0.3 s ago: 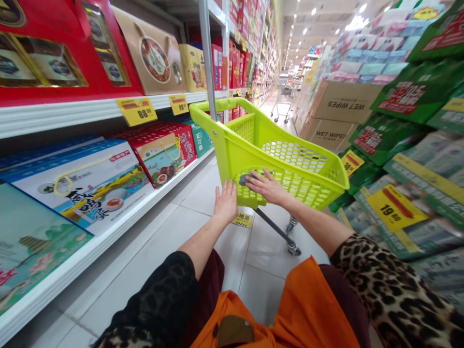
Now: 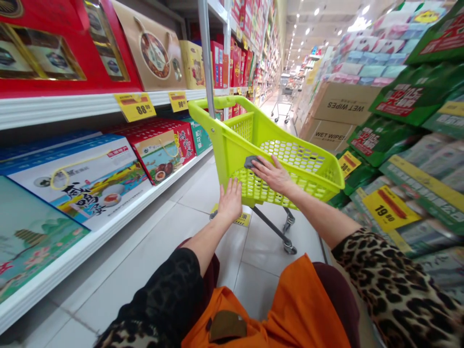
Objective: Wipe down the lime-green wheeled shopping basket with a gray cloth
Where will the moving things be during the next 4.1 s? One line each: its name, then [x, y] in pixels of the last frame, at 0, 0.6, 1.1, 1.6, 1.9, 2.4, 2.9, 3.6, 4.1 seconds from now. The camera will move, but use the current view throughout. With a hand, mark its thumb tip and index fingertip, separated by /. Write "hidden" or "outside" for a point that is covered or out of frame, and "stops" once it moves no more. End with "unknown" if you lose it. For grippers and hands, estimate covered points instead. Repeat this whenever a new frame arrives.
gray cloth: [251, 162] [275, 171] [285, 179] [302, 206] [314, 181] [294, 178] [285, 200] [269, 196] [260, 177]
left hand: [237, 201]/[240, 182] [258, 208]/[262, 190] [270, 212]/[275, 193] [281, 217]/[287, 198] [286, 214]/[293, 194] unknown
right hand: [264, 173]/[251, 167] [288, 183]/[274, 177] [301, 192]/[288, 186] [317, 215]/[302, 211] [330, 194]/[314, 185] [310, 192]/[296, 185] [298, 209]/[285, 206] [281, 205]/[269, 201] [272, 191]/[260, 185]

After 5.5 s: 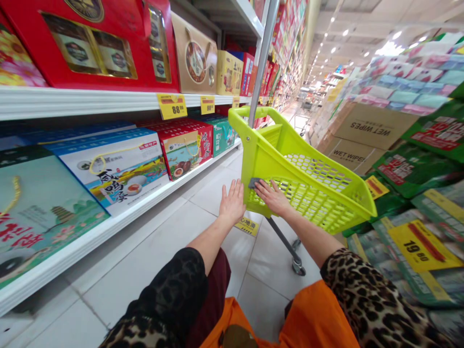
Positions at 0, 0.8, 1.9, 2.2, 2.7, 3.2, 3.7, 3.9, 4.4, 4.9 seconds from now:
lime-green wheeled shopping basket: [294, 180] [295, 177] [297, 171] [306, 173] [314, 172] [315, 167] [303, 161] [298, 156] [293, 160] [290, 155]
gray cloth: [254, 184] [241, 188] [297, 158] [307, 158] outside [296, 101] [283, 121] [300, 66] [285, 102] [285, 117]
left hand: [245, 204]/[242, 185] [232, 191]/[230, 172] [253, 142]/[253, 120] [264, 154]/[268, 129] [270, 151]/[280, 128] [280, 144]/[280, 117] [271, 149]/[274, 124] [270, 150]/[272, 123] [272, 153]/[274, 126] [276, 156]/[281, 130]
right hand: [264, 199]/[254, 192] [251, 196]/[240, 191] [301, 175]/[295, 160] [310, 174]/[304, 159] [350, 44]/[341, 4] [308, 124]/[293, 111] [292, 143]/[279, 132] [307, 101]/[294, 82] [292, 126]/[279, 112] [289, 140]/[279, 125]

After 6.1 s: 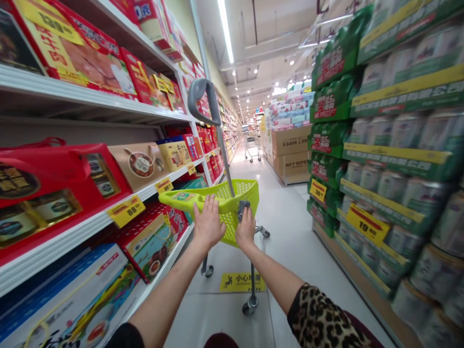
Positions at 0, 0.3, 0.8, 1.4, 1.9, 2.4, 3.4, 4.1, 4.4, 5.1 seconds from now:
lime-green wheeled shopping basket: [221, 215] [233, 211] [239, 212] [237, 214] [236, 212] [239, 210] [229, 222] [240, 220] [256, 211] [263, 207]
gray cloth: [243, 208] [243, 209] [244, 211] [242, 221] [238, 207] [240, 195] [236, 186] [263, 182] [286, 179] [288, 177]
left hand: [222, 221]/[220, 199] [231, 215]/[232, 198] [236, 213]/[234, 199] [233, 212]/[230, 202] [233, 212]/[230, 201] [243, 210]/[240, 186] [229, 213]/[228, 193] [226, 213]/[225, 194] [244, 209]/[242, 190] [252, 207]/[250, 189]
right hand: [242, 222]/[243, 207] [242, 222]/[242, 209] [236, 224]/[241, 211] [235, 234]/[239, 221] [229, 222]/[235, 208] [231, 210]/[236, 196] [229, 198]/[227, 192] [263, 191]/[259, 190] [292, 188]/[283, 182] [294, 189]/[285, 176]

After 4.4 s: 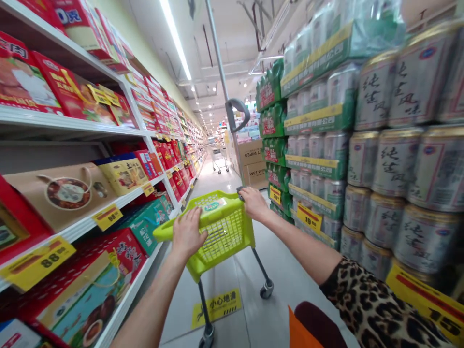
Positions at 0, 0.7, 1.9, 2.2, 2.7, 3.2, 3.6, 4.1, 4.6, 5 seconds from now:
lime-green wheeled shopping basket: [216, 228] [223, 223] [215, 226] [216, 226] [227, 223] [232, 223] [229, 223] [230, 223] [227, 224] [225, 222]
gray cloth: [241, 192] [243, 189] [235, 193] [234, 195] [242, 191] [265, 183] [229, 193] [217, 196] [216, 195] [233, 191]
left hand: [203, 229]/[200, 209] [211, 225]/[209, 207] [201, 230]/[202, 210] [196, 233]/[198, 212] [207, 227]/[208, 208] [209, 226]/[209, 206] [207, 226]/[205, 207] [207, 226]/[206, 206] [209, 228]/[208, 206] [197, 231]/[192, 210]
right hand: [247, 200]/[239, 195] [249, 200]/[241, 189] [243, 198]/[236, 193] [240, 201]/[234, 197] [249, 207]/[240, 193] [268, 197]/[264, 184] [236, 208]/[228, 195] [221, 210]/[214, 201] [219, 210]/[213, 200] [235, 197]/[231, 188]

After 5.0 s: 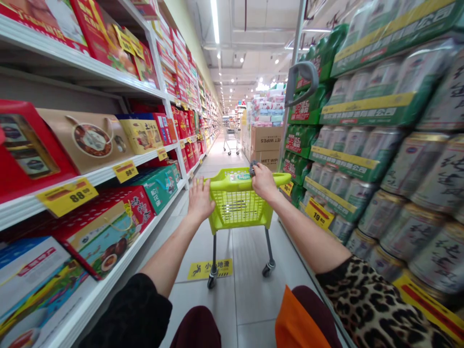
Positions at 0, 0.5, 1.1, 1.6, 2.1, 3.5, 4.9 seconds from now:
gray cloth: [253, 170] [216, 174] [225, 173] [214, 172] [200, 174] [218, 181] [237, 172]
left hand: [211, 200]/[209, 180] [216, 193]/[217, 170] [237, 187]/[236, 175] [223, 184]/[223, 178] [208, 183]/[208, 177] [225, 188]/[222, 178] [243, 182]/[241, 175]
right hand: [255, 176]/[251, 167] [220, 186]/[219, 167] [245, 191]/[249, 173] [244, 194]/[242, 177] [248, 193]/[246, 177] [247, 195]/[246, 177] [263, 196]/[260, 177]

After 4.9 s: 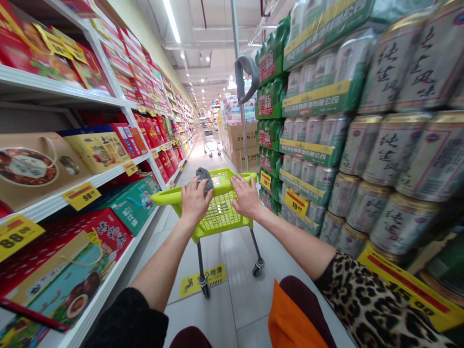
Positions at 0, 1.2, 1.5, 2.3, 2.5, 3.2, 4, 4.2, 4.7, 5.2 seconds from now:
gray cloth: [204, 179] [198, 186] [237, 183] [224, 176] [243, 172] [234, 175] [225, 174] [232, 173] [231, 171] [206, 176]
left hand: [212, 189]/[210, 181] [200, 204]/[188, 182] [201, 207]/[189, 185] [196, 208]/[189, 187] [194, 209]/[187, 188] [192, 209]/[185, 188] [194, 210]/[189, 188] [197, 208]/[191, 187] [185, 211]/[179, 191] [189, 213]/[182, 192]
right hand: [235, 199]/[230, 180] [194, 191]/[193, 187] [234, 178]/[233, 180] [225, 187]/[221, 181] [242, 179]/[238, 178] [224, 192]/[224, 173] [231, 183]/[223, 177] [234, 180]/[228, 174] [230, 177]/[224, 175] [211, 189]/[204, 183]

